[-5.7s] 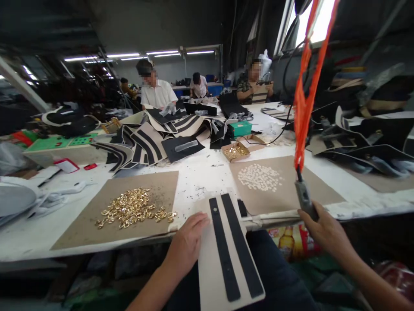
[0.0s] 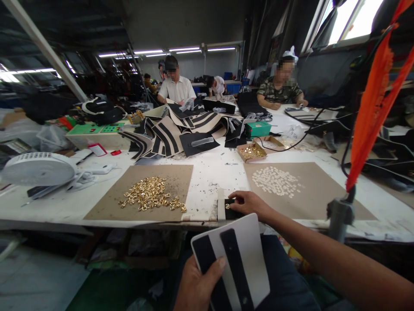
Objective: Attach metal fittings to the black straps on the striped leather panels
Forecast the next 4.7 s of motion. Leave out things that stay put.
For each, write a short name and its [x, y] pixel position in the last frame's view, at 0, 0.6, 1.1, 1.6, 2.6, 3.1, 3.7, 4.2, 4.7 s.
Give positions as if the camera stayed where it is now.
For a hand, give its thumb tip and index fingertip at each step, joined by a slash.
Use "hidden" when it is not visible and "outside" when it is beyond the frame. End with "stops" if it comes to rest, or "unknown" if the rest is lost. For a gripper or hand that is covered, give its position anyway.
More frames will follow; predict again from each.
beige panel with black stripes: [233, 263] [239, 259] [236, 251] [238, 246] [236, 243] [236, 239] [236, 244] [236, 248] [237, 251]
small silver washer: hidden hidden hidden hidden hidden hidden hidden [260, 195] [225, 202]
left hand: [225, 258]/[227, 247] [229, 234]/[229, 231] [226, 207]/[227, 208] [225, 203]/[227, 204] [225, 205]/[220, 184] [230, 212]/[227, 200] [232, 216]/[228, 202] [234, 219]/[227, 205] [234, 219]/[227, 203]
right hand: [232, 205]/[229, 201] [235, 231]/[234, 230] [233, 206]/[236, 209] [233, 202]/[234, 203] [232, 202]/[235, 200] [264, 189]/[262, 188] [262, 196]/[262, 198] [263, 195]/[267, 199] [226, 205]/[227, 209]

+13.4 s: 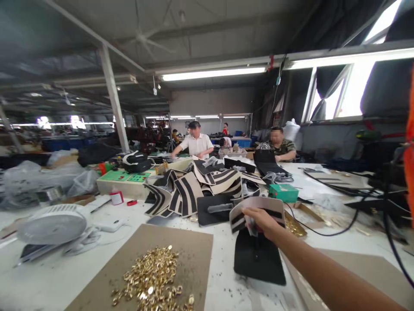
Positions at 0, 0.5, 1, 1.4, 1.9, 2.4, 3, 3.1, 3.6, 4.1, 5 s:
beige panel with black stripes: [259, 257] outside hidden outside hidden hidden hidden hidden hidden hidden hidden
beige panel with black stripes: [257, 212] [256, 221] stops
gold metal fitting: hidden hidden hidden outside outside outside [262, 308] outside outside outside outside
right hand: [242, 211]/[244, 215] outside/[292, 290] unknown

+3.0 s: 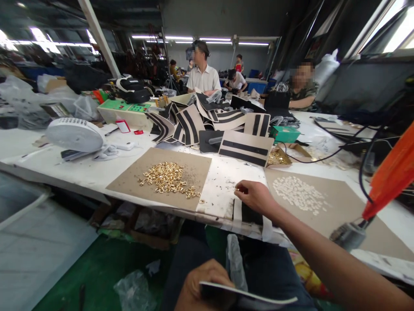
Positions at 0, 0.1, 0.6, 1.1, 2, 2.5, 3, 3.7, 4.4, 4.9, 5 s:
beige panel with black stripes: [246, 297] [245, 284] [251, 279] [249, 279] [252, 281] [230, 273] [252, 276] [251, 277] [255, 264] [263, 265] [262, 260]
gold metal fitting: [236, 189] [243, 196] [244, 202] [246, 202] [245, 205] [243, 208] [243, 206] [246, 204] stops
left hand: [237, 298]/[233, 298] [239, 284]/[233, 288] [244, 277]/[238, 284] [243, 278]/[238, 285] [245, 281]/[241, 285] [235, 290]/[237, 286] [243, 287]/[237, 285] [248, 261]/[242, 258] [248, 240]/[244, 233] [255, 233]/[251, 226] [256, 226]/[254, 220]
right hand: [235, 193]/[234, 192] [246, 198]/[244, 197] [249, 204]/[246, 205] [252, 206]/[246, 205] [250, 207]/[245, 206] [246, 207]/[247, 212] [246, 209]/[244, 211] [248, 208]/[245, 209] [275, 204]/[258, 207] [259, 232]/[256, 234] [258, 227]/[254, 225]

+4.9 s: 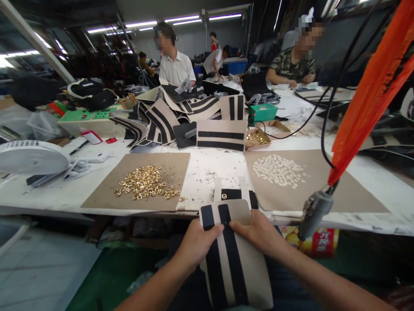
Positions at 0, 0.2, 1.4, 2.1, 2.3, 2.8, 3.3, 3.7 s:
beige panel with black stripes: [235, 255] [235, 250] [229, 227] [231, 228] [230, 226] [228, 219] [228, 216] [229, 220]
left hand: [226, 225]/[225, 218] [228, 218]/[228, 211] [220, 195]/[220, 188] [224, 200]/[222, 186] stops
right hand: [231, 223]/[230, 225] [232, 217]/[230, 215] [230, 193]/[233, 190] stops

